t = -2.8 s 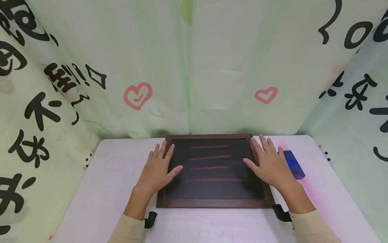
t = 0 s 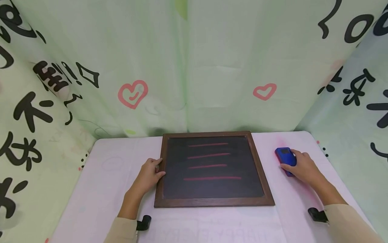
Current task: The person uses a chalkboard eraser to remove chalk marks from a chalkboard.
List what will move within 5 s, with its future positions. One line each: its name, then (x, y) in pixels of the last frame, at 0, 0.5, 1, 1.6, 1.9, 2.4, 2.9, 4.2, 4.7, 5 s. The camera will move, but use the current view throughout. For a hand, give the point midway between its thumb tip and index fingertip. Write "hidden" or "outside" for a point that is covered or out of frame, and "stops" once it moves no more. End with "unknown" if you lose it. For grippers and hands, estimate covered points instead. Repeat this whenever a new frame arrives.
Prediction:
blue chalkboard eraser: (288, 161) (289, 161) (287, 159) (275, 146) (268, 143) (252, 139) (243, 140) (225, 141) (212, 141) (202, 142)
right hand: (290, 158) (289, 157) (289, 155) (279, 146) (271, 143) (257, 138) (247, 138) (230, 139) (217, 139) (207, 141)

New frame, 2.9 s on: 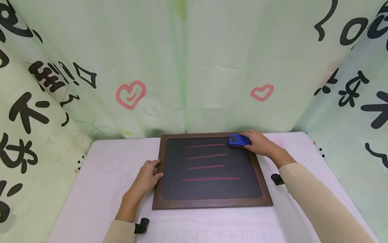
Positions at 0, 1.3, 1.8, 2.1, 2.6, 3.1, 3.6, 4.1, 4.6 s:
blue chalkboard eraser: (241, 141) (224, 142) (211, 142) (201, 143) (182, 144) (175, 145) (181, 145) (195, 143) (211, 142)
right hand: (246, 139) (228, 140) (215, 140) (205, 142) (188, 145) (181, 145) (187, 145) (200, 143) (216, 142)

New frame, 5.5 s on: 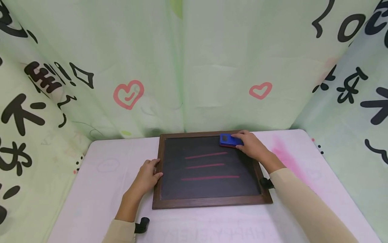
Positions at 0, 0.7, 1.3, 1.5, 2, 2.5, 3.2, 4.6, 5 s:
blue chalkboard eraser: (232, 140) (229, 142) (215, 142) (209, 142) (194, 143) (178, 145) (175, 147) (208, 143) (222, 142)
right hand: (238, 140) (238, 141) (223, 141) (218, 141) (202, 142) (188, 144) (184, 145) (217, 141) (230, 142)

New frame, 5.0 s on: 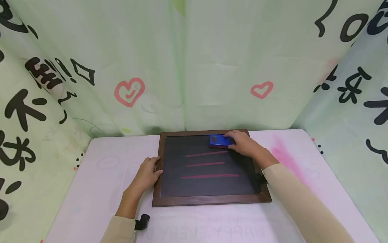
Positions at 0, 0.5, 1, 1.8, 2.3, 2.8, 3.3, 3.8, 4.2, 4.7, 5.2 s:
blue chalkboard eraser: (222, 141) (231, 142) (233, 142) (232, 151) (230, 151) (222, 151) (212, 150) (199, 149) (188, 150) (175, 150) (174, 152)
right hand: (231, 140) (240, 141) (241, 142) (241, 150) (238, 150) (230, 149) (220, 149) (208, 149) (197, 149) (183, 149) (184, 151)

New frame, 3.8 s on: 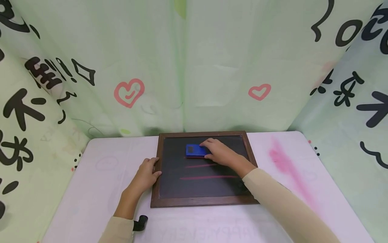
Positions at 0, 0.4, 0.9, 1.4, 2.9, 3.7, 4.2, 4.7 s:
blue chalkboard eraser: (198, 151) (187, 151) (174, 151) (173, 153) (211, 152) (233, 152) (229, 149) (214, 148)
right hand: (207, 150) (196, 150) (182, 150) (183, 152) (220, 152) (242, 151) (238, 149) (222, 148)

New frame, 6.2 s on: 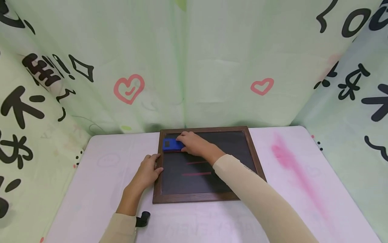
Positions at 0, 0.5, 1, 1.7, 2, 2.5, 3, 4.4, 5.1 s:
blue chalkboard eraser: (175, 145) (175, 152) (186, 151) (209, 148) (221, 148) (235, 149) (236, 152) (218, 158) (195, 158)
right hand: (184, 145) (185, 151) (195, 150) (218, 148) (229, 149) (242, 149) (244, 152) (226, 157) (203, 156)

